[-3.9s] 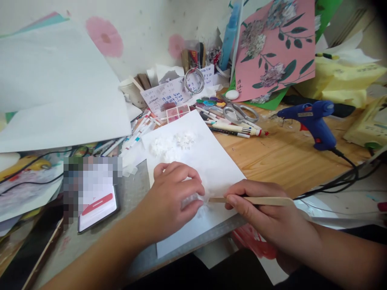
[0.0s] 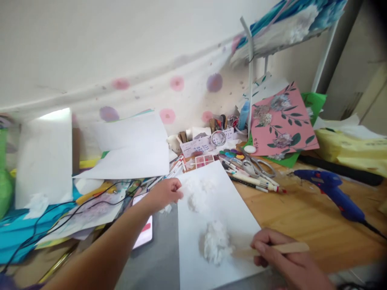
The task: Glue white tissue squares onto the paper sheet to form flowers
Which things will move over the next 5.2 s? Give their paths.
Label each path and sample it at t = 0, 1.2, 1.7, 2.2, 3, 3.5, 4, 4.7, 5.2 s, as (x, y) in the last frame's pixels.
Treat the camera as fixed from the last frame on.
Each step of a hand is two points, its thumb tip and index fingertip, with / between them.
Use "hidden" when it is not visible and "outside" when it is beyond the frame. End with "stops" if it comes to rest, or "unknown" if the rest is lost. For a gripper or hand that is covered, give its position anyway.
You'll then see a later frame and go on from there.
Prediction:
pointed wooden craft stick: (273, 250) (278, 240) (280, 243) (282, 246) (271, 245) (232, 236) (242, 239) (258, 261) (252, 267)
white tissue square: hidden hidden (178, 223) (181, 223) (189, 231) (208, 243) (218, 244) (221, 254) (220, 250)
left hand: (183, 194)/(181, 193) (184, 207)/(182, 207) (182, 229)/(180, 227) (182, 229)/(181, 228) (191, 231)/(189, 236) (205, 248)/(203, 248) (213, 242)/(214, 239) (214, 242)/(214, 247) (214, 248)/(216, 254)
right hand: (254, 240)/(256, 260) (258, 229)/(257, 235) unknown

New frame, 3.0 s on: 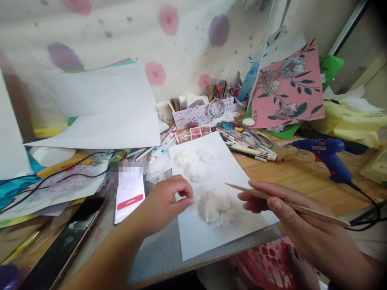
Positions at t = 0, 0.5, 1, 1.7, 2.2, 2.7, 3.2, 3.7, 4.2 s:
pointed wooden craft stick: (289, 205) (240, 200) (245, 202) (274, 221) (261, 226) (268, 223) (272, 218) (274, 229) (271, 216)
white tissue square: (188, 199) (212, 208) (219, 208) (221, 216) (221, 214) (220, 212) (220, 210) (224, 216) (223, 212)
left hand: (190, 198)/(188, 203) (209, 213)/(206, 214) (213, 207)/(214, 204) (214, 207)/(214, 211) (214, 212)/(216, 217) (213, 215)/(215, 224) (213, 218)/(215, 226) (215, 221)/(222, 223) (214, 219)/(222, 224)
right hand: (264, 199)/(249, 184) (213, 207)/(223, 208) (229, 209)/(233, 211) (248, 217)/(241, 224) (237, 219)/(238, 231) (246, 217)/(246, 230) (251, 219)/(243, 220) (256, 232)/(248, 237) (255, 218)/(248, 226)

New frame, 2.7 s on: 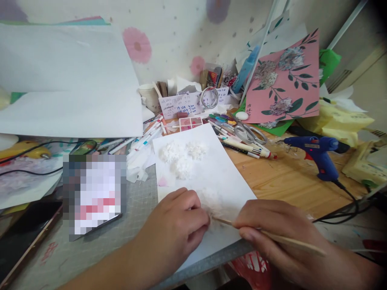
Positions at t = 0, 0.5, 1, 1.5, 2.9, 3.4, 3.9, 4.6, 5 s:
pointed wooden craft stick: (269, 234) (275, 230) (276, 242) (273, 226) hidden (336, 182) (254, 189) (294, 199) (275, 217)
white tissue square: hidden hidden hidden hidden hidden (203, 155) (219, 199) (209, 192) (215, 201)
left hand: (203, 221)/(205, 231) (202, 225)/(204, 234) (204, 228)/(213, 231) (203, 226)/(213, 231) (175, 127)/(173, 121) (198, 152)/(196, 160) (220, 201)/(214, 192) (202, 187)/(198, 193) (209, 196)/(204, 201)
right hand: (243, 227)/(242, 243) (250, 230)/(241, 232) (255, 246)/(244, 252) (254, 228)/(245, 238) unknown

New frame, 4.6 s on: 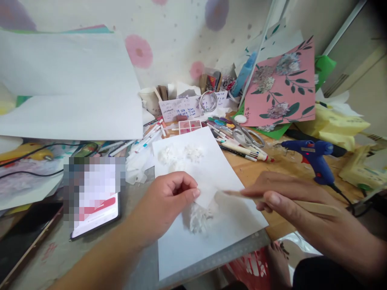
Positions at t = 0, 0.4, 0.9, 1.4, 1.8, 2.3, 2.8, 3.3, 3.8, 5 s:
pointed wooden craft stick: (284, 203) (268, 220) (265, 231) (273, 217) (258, 219) (233, 216) (276, 204) (271, 213) (271, 214) (249, 203)
white tissue square: (206, 196) (211, 205) (213, 215) (213, 216) (212, 214) (206, 210) (211, 214) (212, 214) (212, 218) (209, 215)
left hand: (198, 191)/(195, 196) (205, 199)/(200, 204) (207, 211)/(205, 217) (206, 215)/(205, 221) (206, 216)/(205, 220) (199, 206)/(203, 209) (200, 216)/(210, 215) (200, 227)/(209, 231) (201, 231)/(214, 229) (199, 239)/(213, 238)
right hand: (266, 200)/(242, 200) (247, 224)/(254, 231) (249, 238)/(248, 242) (254, 222)/(253, 229) (239, 225)/(237, 228) (215, 219)/(225, 234) (257, 200)/(259, 215) (257, 218)/(254, 227) (255, 219)/(253, 230) (242, 201)/(240, 211)

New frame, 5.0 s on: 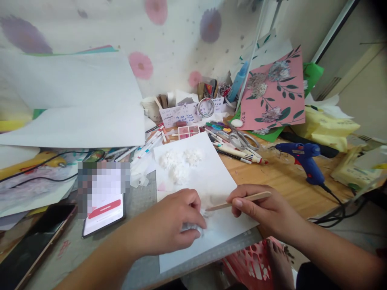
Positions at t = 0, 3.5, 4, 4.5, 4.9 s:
pointed wooden craft stick: (239, 201) hidden hidden (238, 194) (237, 196)

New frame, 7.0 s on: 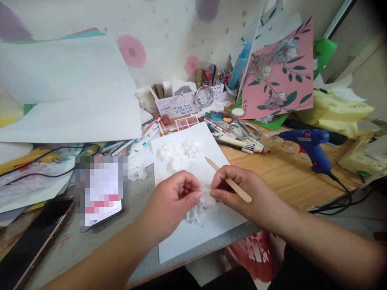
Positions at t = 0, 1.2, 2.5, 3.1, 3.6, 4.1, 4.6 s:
pointed wooden craft stick: (229, 180) (254, 193) (256, 184) (252, 184) (250, 191) (249, 196) (248, 201)
white tissue square: (206, 196) (204, 205) (207, 203) (205, 201) (206, 204) stops
left hand: (200, 193)/(198, 191) (192, 205)/(206, 215) (198, 213)/(204, 211) (197, 213)/(201, 213) (197, 213)/(206, 205) (196, 212)/(205, 203) (193, 213)/(201, 212)
right hand: (212, 193)/(215, 193) (240, 200)/(228, 206) (243, 187)/(237, 199) (239, 187)/(233, 198) (236, 196)/(225, 198) unknown

